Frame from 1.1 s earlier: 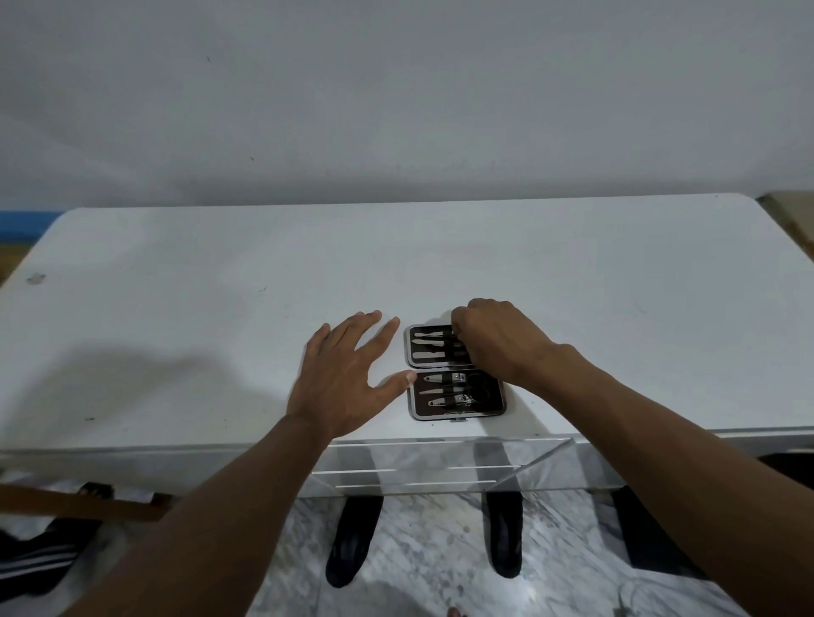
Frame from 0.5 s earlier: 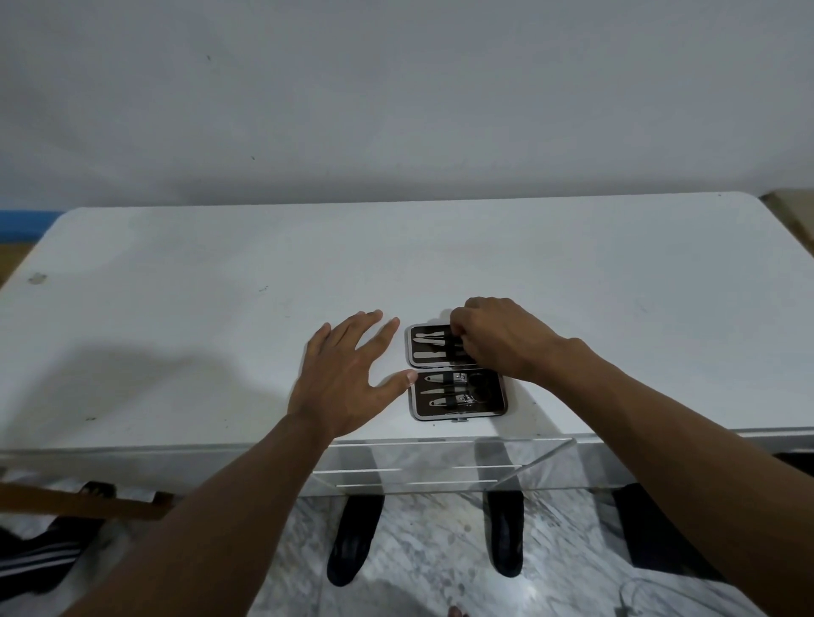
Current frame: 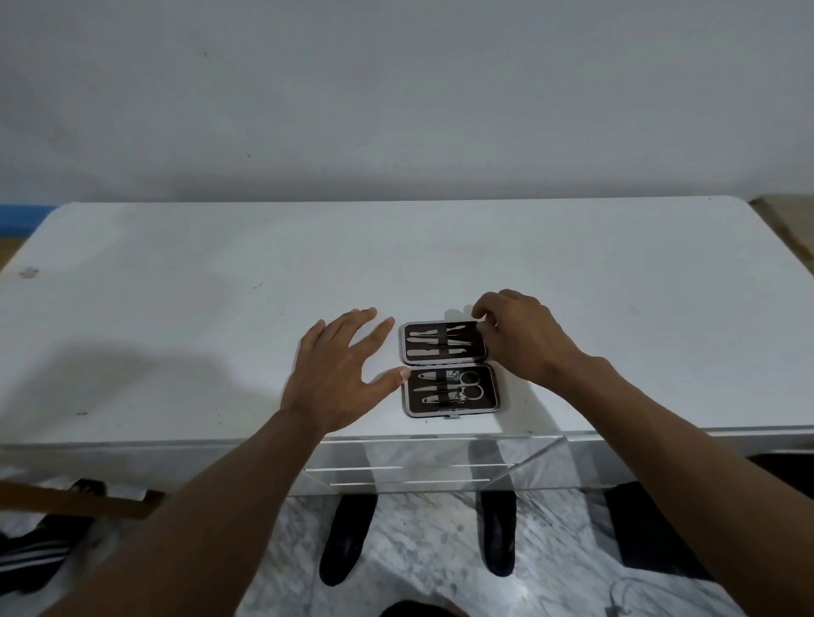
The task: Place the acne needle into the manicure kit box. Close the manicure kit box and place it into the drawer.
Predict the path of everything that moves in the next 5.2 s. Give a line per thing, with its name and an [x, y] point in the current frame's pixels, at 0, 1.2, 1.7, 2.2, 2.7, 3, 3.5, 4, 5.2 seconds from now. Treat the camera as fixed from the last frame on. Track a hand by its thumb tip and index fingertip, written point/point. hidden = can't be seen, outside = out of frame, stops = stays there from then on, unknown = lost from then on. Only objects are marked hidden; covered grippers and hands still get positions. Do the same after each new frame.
white cabinet drawer: [420, 454] [420, 454] [420, 454] [420, 454] [420, 454] [420, 454] [420, 454] [415, 482] [412, 590]
left hand: [402, 364]/[387, 317] [397, 358]/[412, 342] [404, 340]/[415, 363] [409, 389]/[402, 363] [419, 388]/[408, 369] [417, 389]/[407, 369] [421, 479]/[420, 466] [413, 519]/[379, 453] outside/[347, 545]
right hand: [483, 319]/[474, 313] [500, 369]/[469, 352] [475, 338]/[480, 346] [478, 390]/[483, 367] [479, 384]/[482, 371] [479, 385]/[486, 369] [488, 487]/[484, 475] [460, 498]/[478, 450] outside/[492, 606]

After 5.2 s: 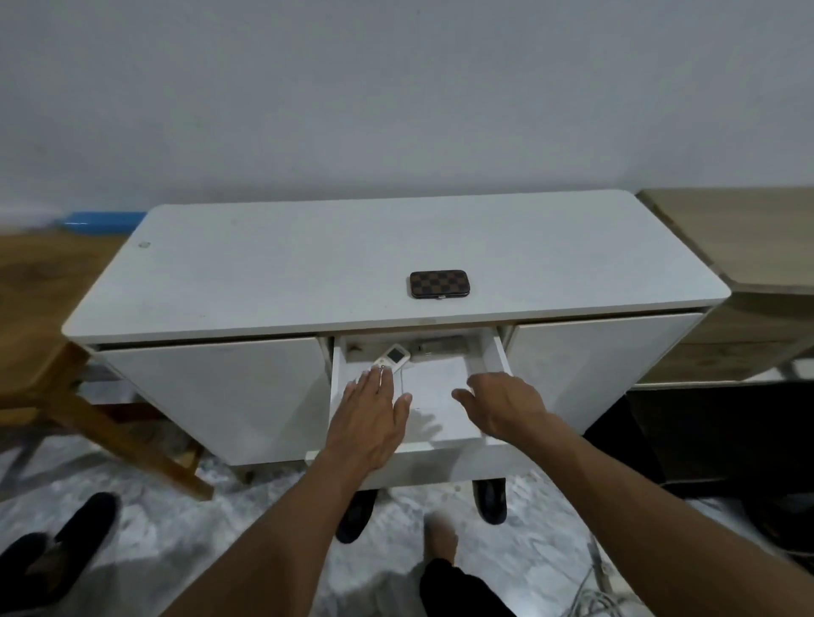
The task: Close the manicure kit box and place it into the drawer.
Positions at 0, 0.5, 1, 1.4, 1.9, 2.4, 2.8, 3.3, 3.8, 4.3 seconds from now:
brown checkered manicure kit box: [439, 284] [434, 281] [437, 281] [446, 334] [430, 361] [424, 354] [426, 347] [433, 379] [433, 379] hidden
white cabinet drawer: [420, 426] [420, 426] [420, 426] [420, 426] [420, 426] [420, 426] [420, 426] [427, 426] [424, 391] [420, 363]
left hand: [404, 392]/[386, 364] [411, 299]/[397, 277] [412, 301]/[397, 281] [408, 317]/[395, 292] [411, 316]/[395, 296] [411, 322]/[393, 298] [409, 323]/[391, 298] [405, 481]/[384, 445] [404, 434]/[381, 396] [395, 375]/[376, 353]
right hand: [455, 386]/[475, 392] [429, 290]/[437, 262] [433, 300]/[444, 284] [442, 359]/[452, 335] [432, 395]/[436, 369] [427, 396]/[429, 377] [434, 376]/[440, 365] [455, 461]/[464, 433] [447, 428]/[461, 382] [439, 368]/[455, 330]

